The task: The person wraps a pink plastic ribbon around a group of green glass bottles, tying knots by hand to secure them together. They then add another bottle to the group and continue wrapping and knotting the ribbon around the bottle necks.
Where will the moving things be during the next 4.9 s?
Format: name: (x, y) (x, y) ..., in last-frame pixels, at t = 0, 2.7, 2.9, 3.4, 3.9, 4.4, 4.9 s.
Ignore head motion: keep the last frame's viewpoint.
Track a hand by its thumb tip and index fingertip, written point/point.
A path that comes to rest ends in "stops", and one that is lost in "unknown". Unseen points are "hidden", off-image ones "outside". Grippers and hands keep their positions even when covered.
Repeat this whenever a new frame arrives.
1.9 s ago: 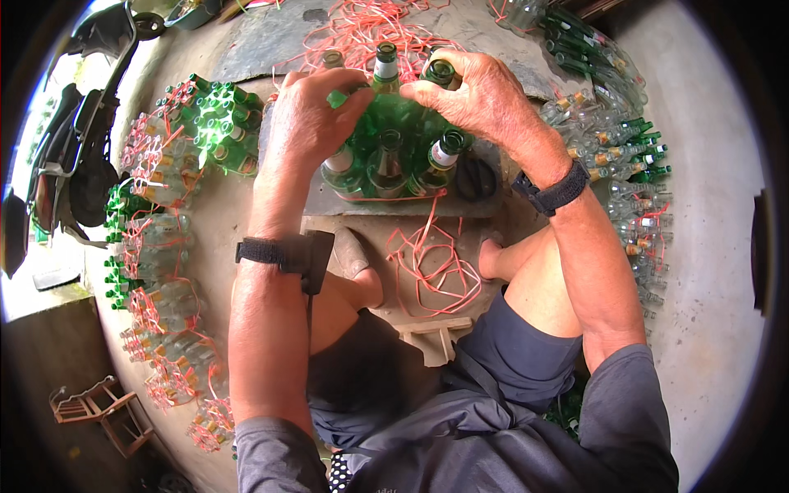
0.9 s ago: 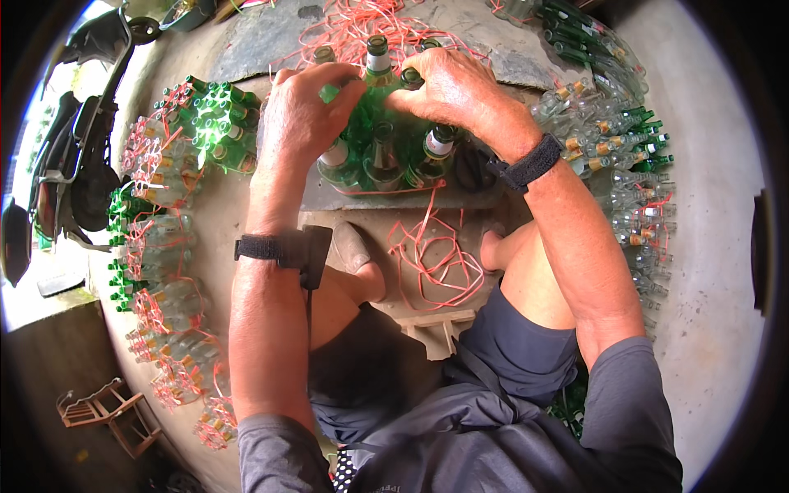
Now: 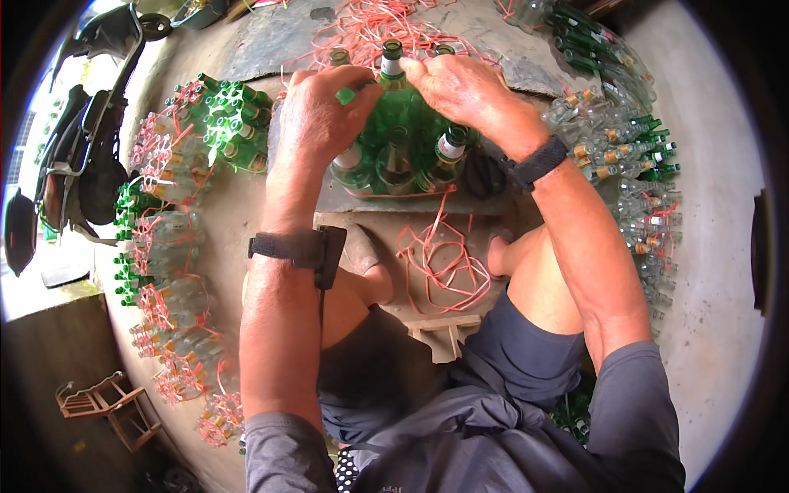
pink plastic ribbon: (444, 259) (428, 218) (432, 217) (452, 217) (470, 186) (459, 158) (508, 188)
left hand: (370, 92)/(363, 79) (420, 228)/(405, 208) (430, 227)/(415, 208) (448, 248)/(441, 245) (459, 186)/(427, 134) (466, 164)/(437, 125) (460, 156)/(443, 127)
right hand: (403, 65)/(430, 86) (585, 287)/(558, 333) (467, 211)/(460, 215) (456, 207)/(448, 217) (484, 182)/(489, 184) (474, 140)/(480, 134) (453, 115)/(461, 110)

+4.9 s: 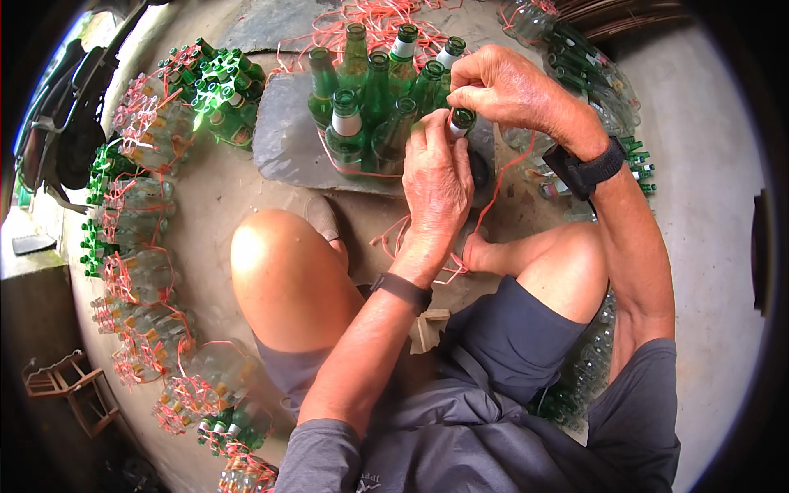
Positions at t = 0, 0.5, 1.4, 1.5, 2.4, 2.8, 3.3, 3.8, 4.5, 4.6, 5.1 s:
pink plastic ribbon: (499, 179) (505, 179) (471, 139) (470, 144) (473, 168) (493, 151) (527, 118) (515, 91) (385, 72) (378, 72) (318, 124)
left hand: (458, 142)/(446, 112) (456, 144)/(445, 113) (453, 141)/(441, 115) (455, 139)/(442, 115) (461, 161)/(468, 142) (445, 141)/(454, 131) (431, 136)/(449, 129) (427, 142)/(442, 138) (396, 148)/(408, 139) (394, 148)/(406, 139) (371, 149)/(391, 144)
right hand: (460, 101)/(466, 99) (471, 100)/(480, 103) (484, 157)/(493, 157) (482, 165)/(489, 162) (486, 177)/(497, 176) (538, 185)/(551, 192) (646, 127)/(644, 138) (634, 73)/(629, 82) outside outside (333, 2)/(349, 5)

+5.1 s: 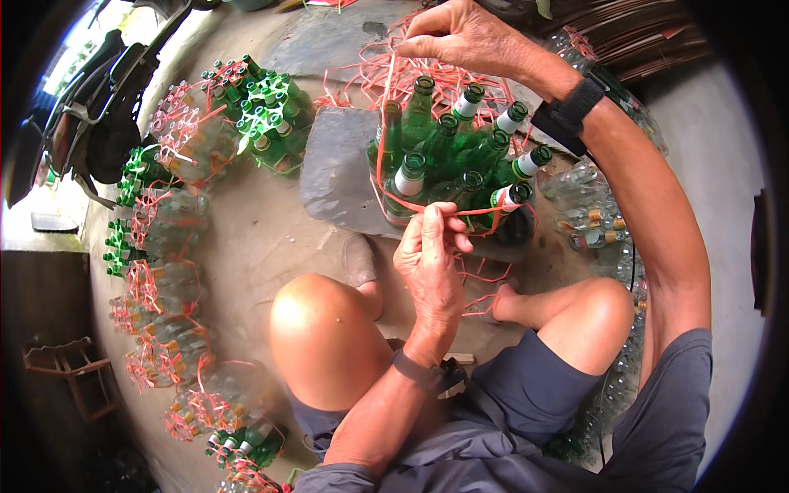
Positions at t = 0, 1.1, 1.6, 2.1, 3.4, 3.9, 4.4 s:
pink plastic ribbon: (381, 179) (413, 185) (425, 179) (435, 172) (436, 188) (440, 186) (444, 181)
left hand: (431, 210)/(449, 206) (424, 196)/(445, 195) (438, 188)/(458, 187) (446, 184)/(461, 183) (445, 192)/(443, 186) (460, 201)/(446, 187) (481, 209)/(448, 175)
right hand: (404, 50)/(418, 54) (437, 78)/(454, 83) (463, 82)/(484, 92) (483, 90)/(505, 102) (523, 129)/(509, 121) (534, 175)/(518, 141) (530, 173)/(526, 144)

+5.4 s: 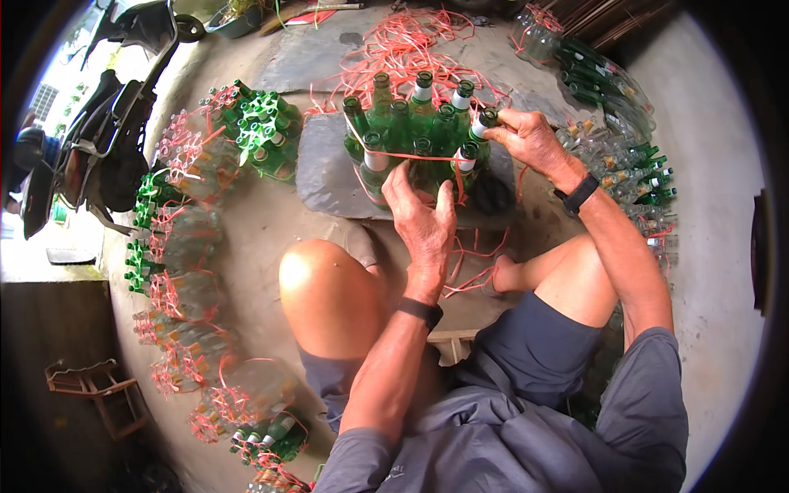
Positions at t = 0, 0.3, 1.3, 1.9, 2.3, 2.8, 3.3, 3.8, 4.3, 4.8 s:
pink plastic ribbon: (417, 158) (423, 157) (433, 156) (435, 155) (432, 156) (430, 155) (435, 156) stops
left hand: (448, 185)/(410, 160) (469, 182)/(450, 163) (475, 164)/(462, 146) (474, 167)/(460, 144) (473, 170)/(463, 146) (474, 174)/(463, 152) (478, 169)/(465, 152) stops
right hand: (489, 133)/(499, 132) (487, 133)/(495, 129) (493, 146)/(502, 147) (489, 178)/(495, 175) (480, 185)/(486, 181) (483, 174)/(481, 159) (457, 151)/(471, 137) (464, 144)/(474, 134) (478, 137)/(486, 133) (486, 143)/(484, 138)

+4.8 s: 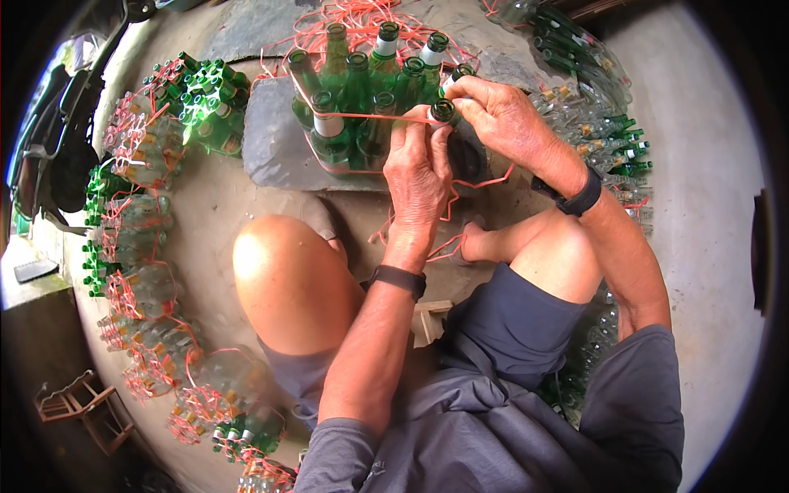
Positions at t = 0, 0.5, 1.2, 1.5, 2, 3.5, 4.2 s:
pink plastic ribbon: (401, 118) (400, 119) (400, 119) (398, 120) (403, 119) (419, 127) (399, 117)
left hand: (443, 128)/(432, 108) (440, 127)/(429, 108) (435, 126)/(428, 111) (435, 128)/(428, 112) (420, 149)/(415, 136) (400, 133)/(394, 135) (399, 125)/(386, 140)
right hand: (457, 102)/(453, 96) (464, 125)/(466, 111) (454, 137)/(460, 125) (451, 140)/(459, 129) (447, 159)/(453, 155) (498, 126)/(485, 111) (433, 108)/(425, 121)

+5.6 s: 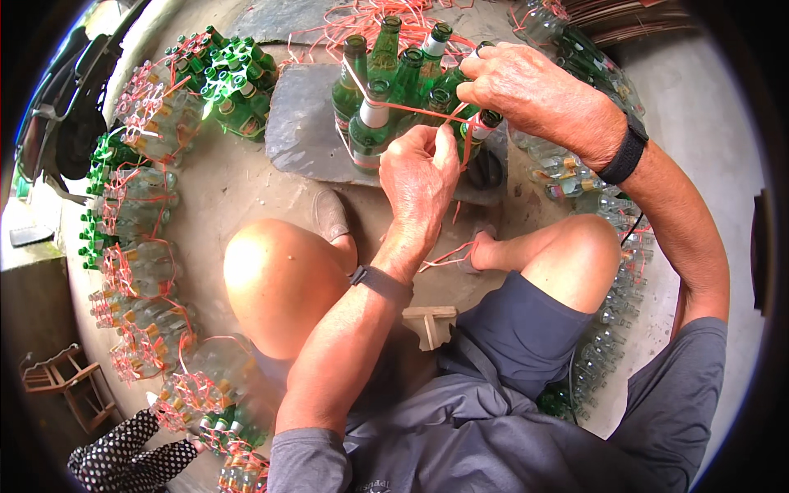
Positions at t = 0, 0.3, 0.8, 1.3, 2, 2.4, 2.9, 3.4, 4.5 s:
left hand: (447, 129)/(444, 140) (457, 125)/(455, 139) (458, 124)/(458, 141) (459, 124)/(465, 141) (462, 125)/(468, 137) (463, 125)/(471, 132) (464, 128)/(473, 127) (460, 131)/(470, 131) (447, 144)/(458, 150)
right hand: (494, 107)/(486, 99) (498, 86)/(495, 85) (505, 82)/(513, 69) (492, 86)/(497, 84) (477, 66)/(471, 67) (473, 66)/(469, 62) (461, 65)/(459, 57) (445, 67)/(443, 64) (450, 67)/(447, 64)

